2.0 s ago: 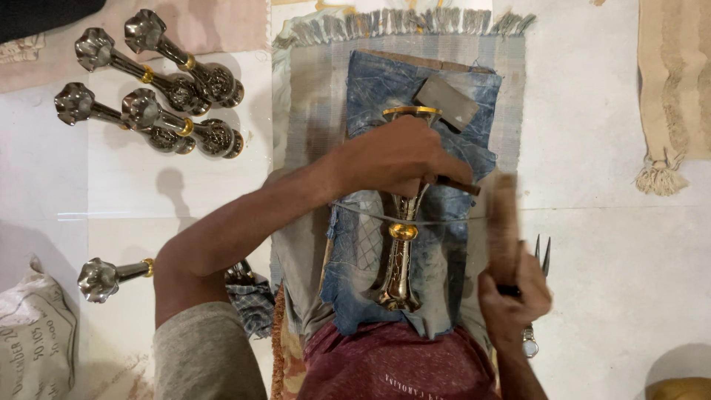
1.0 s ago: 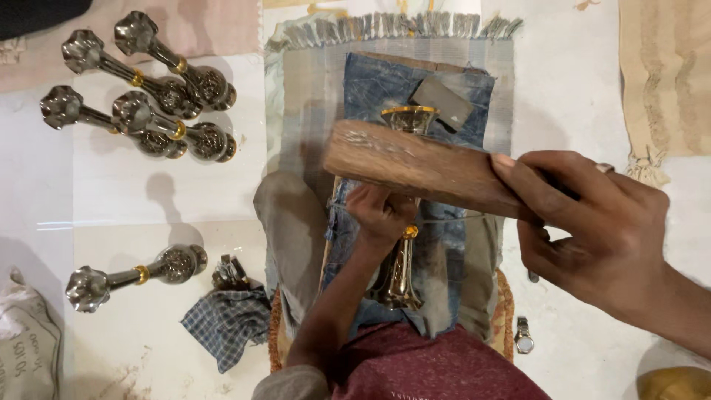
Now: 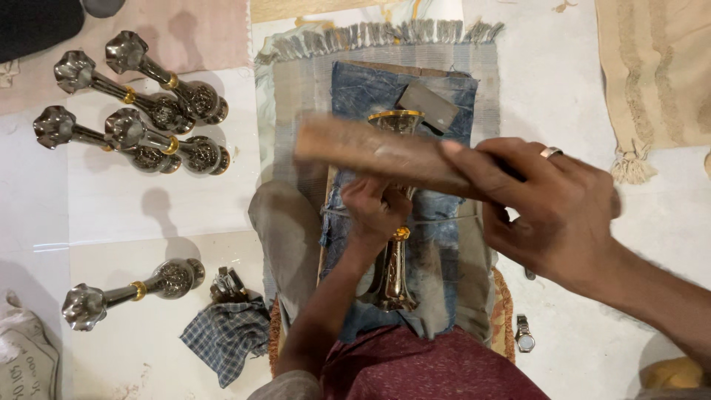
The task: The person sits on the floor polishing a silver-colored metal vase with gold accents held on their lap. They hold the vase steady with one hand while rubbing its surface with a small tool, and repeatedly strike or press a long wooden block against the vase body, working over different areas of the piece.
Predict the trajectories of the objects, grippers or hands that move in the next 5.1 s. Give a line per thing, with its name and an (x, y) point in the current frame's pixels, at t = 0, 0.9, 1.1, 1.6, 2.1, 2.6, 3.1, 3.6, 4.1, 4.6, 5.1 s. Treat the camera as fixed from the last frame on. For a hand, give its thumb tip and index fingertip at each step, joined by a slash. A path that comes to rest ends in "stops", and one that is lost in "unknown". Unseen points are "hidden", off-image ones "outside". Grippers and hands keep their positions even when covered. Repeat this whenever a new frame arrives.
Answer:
long wooden block mallet: (450, 167) (478, 233) (483, 226) (499, 170) (467, 140) (458, 137) (478, 156) (499, 198) (506, 178) (455, 141) (467, 149)
small metal chisel: (389, 191) (420, 148) (426, 154) (400, 154) (380, 166) (380, 172) (390, 169) (422, 166) (401, 153) (388, 157) (377, 178)
left hand: (392, 182)/(402, 167) (399, 158)/(429, 134) (410, 161)/(442, 145) (397, 164)/(424, 156) (382, 164)/(380, 138) (378, 183)/(380, 159) (383, 173)/(392, 146) (410, 171)/(430, 164) (389, 164)/(404, 139) (383, 172)/(388, 144) (376, 172)/(381, 156)
right hand: (486, 195)/(448, 144) (460, 260)/(477, 220) (471, 261)/(490, 220) (528, 204)/(536, 138) (512, 176)/(445, 114) (493, 164)/(414, 117) (512, 180)/(454, 131) (514, 227)/(527, 177) (505, 222)/(521, 170) (495, 185)/(442, 120) (498, 182)/(428, 131)

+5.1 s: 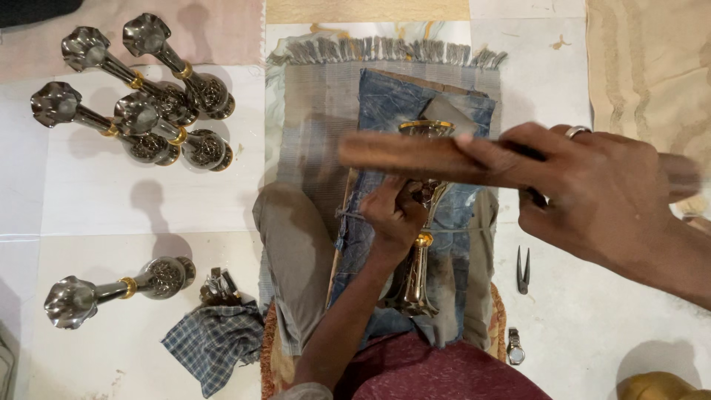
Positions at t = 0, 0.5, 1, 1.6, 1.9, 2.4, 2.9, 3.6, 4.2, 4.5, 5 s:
long wooden block mallet: (511, 164) (515, 159) (522, 161) (508, 173) (443, 331) (407, 366) (501, 262) (484, 200) (524, 245) (498, 269) (491, 274)
small metal chisel: (407, 187) (411, 176) (415, 184) (374, 187) (353, 189) (420, 192) (415, 201) (417, 205) (449, 208) (450, 210) (453, 219)
left hand: (404, 181)/(413, 165) (411, 182)/(420, 156) (423, 187)/(424, 164) (413, 171)/(417, 162) (367, 195)/(358, 177) (421, 189)/(429, 183) (405, 200)/(416, 185) (409, 212)/(427, 188) (421, 208)/(457, 204) (434, 209)/(461, 204) (443, 206)/(467, 212)
right hand: (536, 197)/(476, 144) (539, 188)/(488, 130) (524, 188)/(467, 136) (527, 198)/(501, 157) (448, 336)/(441, 308) (427, 335)/(429, 317) (480, 304)/(490, 273) (516, 243)/(505, 180) (508, 287)/(526, 245) (490, 315)/(519, 271) (475, 303)/(504, 276)

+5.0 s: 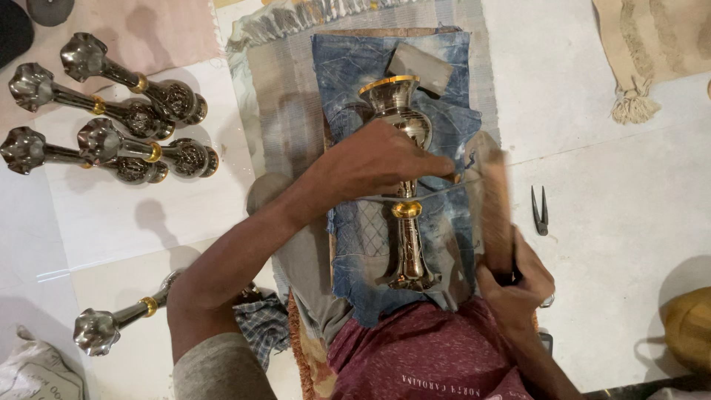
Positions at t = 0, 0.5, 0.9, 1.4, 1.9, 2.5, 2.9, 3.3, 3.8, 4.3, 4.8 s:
long wooden block mallet: (497, 222) (510, 223) (480, 202) (478, 192) (502, 191) (472, 151) (501, 182) (496, 215) (494, 226) (522, 200) (489, 169)
small metal chisel: (439, 173) (426, 166) (390, 166) (394, 156) (388, 163) (406, 160) (441, 159) (438, 157) (444, 165) (432, 152) (399, 152)
left hand: (426, 162)/(453, 163) (407, 180)/(429, 159) (391, 177)/(409, 165) (379, 159)/(390, 137) (408, 171)/(397, 158) (398, 170)/(416, 146) (420, 160)/(453, 152) (416, 154)/(446, 144) (423, 154)/(457, 157) (412, 156)/(440, 141) (395, 169)/(415, 150)
right hand: (484, 256)/(510, 222) (514, 249)/(525, 215) (512, 237)/(519, 201) (489, 236)/(502, 188) (503, 205)/(476, 173) (516, 188)/(498, 145) (510, 220)/(530, 179) (482, 251)/(508, 212) (483, 246)/(509, 216) (512, 230)/(540, 194) (522, 208)/(534, 160)

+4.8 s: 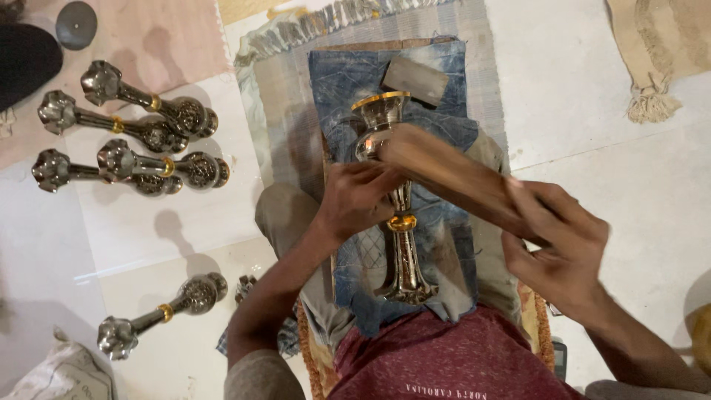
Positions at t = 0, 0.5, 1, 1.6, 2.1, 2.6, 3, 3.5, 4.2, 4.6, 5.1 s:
long wooden block mallet: (478, 189) (465, 192) (458, 186) (457, 165) (478, 208) (515, 227) (490, 181) (441, 174) (431, 149) (471, 138) (429, 117)
small metal chisel: (391, 171) (374, 158) (384, 164) (396, 170) (429, 161) (432, 174) (396, 163) (381, 163) (361, 163) (363, 182) (378, 150)
left hand: (388, 187)/(406, 170) (376, 160)/(380, 161) (392, 176)/(376, 164) (387, 181)/(402, 170) (402, 167)/(435, 153) (409, 158)/(444, 170) (391, 171)/(417, 148) (382, 178)/(387, 170) (359, 160)/(355, 135) (365, 159)/(369, 150) (375, 162)/(379, 134)
right hand: (513, 227)/(520, 182) (451, 228)/(457, 205) (498, 206)/(447, 172) (508, 195)/(489, 161) (474, 256)/(490, 212) (497, 244)/(527, 220) (521, 216)/(525, 179) (489, 198)/(454, 150) (478, 193)/(451, 125) (485, 160)/(400, 121) (500, 153)/(447, 97)

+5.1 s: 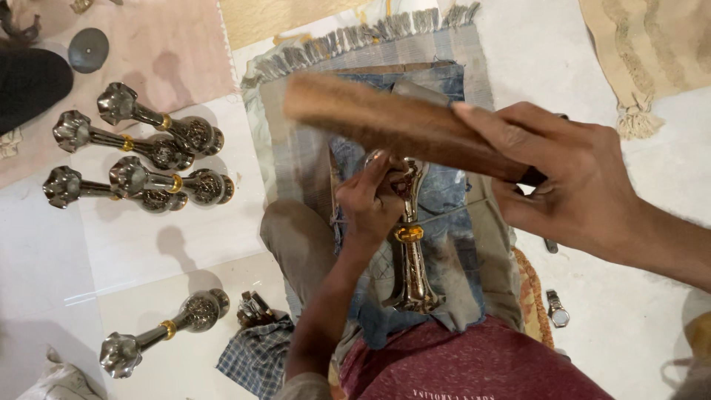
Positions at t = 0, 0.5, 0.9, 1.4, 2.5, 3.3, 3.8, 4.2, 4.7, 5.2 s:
long wooden block mallet: (439, 136) (492, 181) (491, 211) (531, 206) (447, 153) (455, 118) (448, 117) (483, 136) (476, 121) (443, 127)
small metal chisel: (389, 167) (406, 171) (424, 159) (433, 172) (384, 184) (369, 176) (386, 149) (409, 139) (395, 142) (377, 168)
left hand: (385, 177)/(390, 152) (404, 184)/(418, 164) (403, 173)/(428, 148) (410, 177)/(436, 167) (377, 184)/(383, 175) (373, 162)/(366, 147) (378, 159)/(388, 135) (401, 149)/(408, 132) (377, 143)/(396, 129) (374, 163)/(377, 153)
right hand: (505, 168)/(457, 118) (526, 213)/(523, 158) (497, 261)/(506, 210) (517, 241)/(537, 202) (519, 184)/(446, 138) (484, 153)/(393, 106) (492, 140)/(431, 89) (522, 188)/(500, 121) (517, 167)/(483, 95) (488, 155)/(402, 107)

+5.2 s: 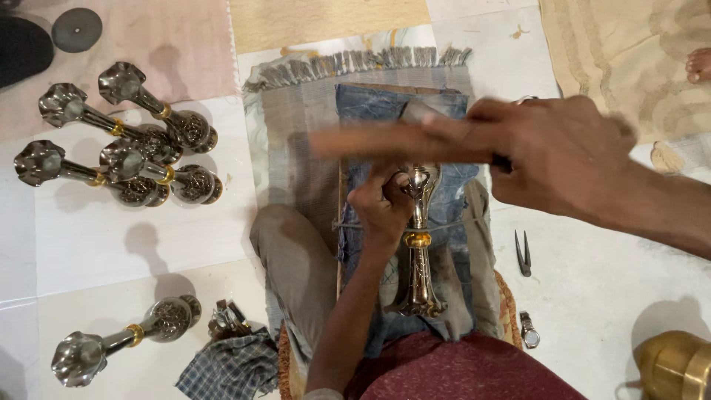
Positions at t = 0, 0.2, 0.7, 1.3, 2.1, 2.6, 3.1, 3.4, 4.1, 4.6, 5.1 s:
long wooden block mallet: (472, 140) (467, 142) (470, 121) (465, 115) (451, 104) (429, 119) (444, 113) (410, 107) (438, 122) (445, 267) (422, 119)
small metal chisel: (398, 174) (397, 180) (389, 172) (396, 157) (388, 158) (381, 163) (382, 169) (378, 160) (378, 175) (363, 160) (381, 157)
left hand: (395, 170)/(400, 161) (395, 180)/(401, 169) (389, 165)/(392, 155) (392, 163)/(397, 155) (383, 172)/(390, 148) (382, 169)/(383, 154) (378, 169)/(391, 153) (381, 172)/(385, 160) (383, 164)/(384, 157) (378, 167)/(366, 151) (387, 168)/(382, 152)
right hand: (508, 168)/(438, 119) (500, 173)/(418, 126) (497, 146)/(422, 107) (525, 144)/(474, 106) (503, 128)/(443, 95) (462, 145)/(390, 113) (470, 141)/(395, 102) (443, 132)/(367, 86) (458, 154)/(389, 121) (449, 289)/(455, 270) (456, 154)/(434, 101)

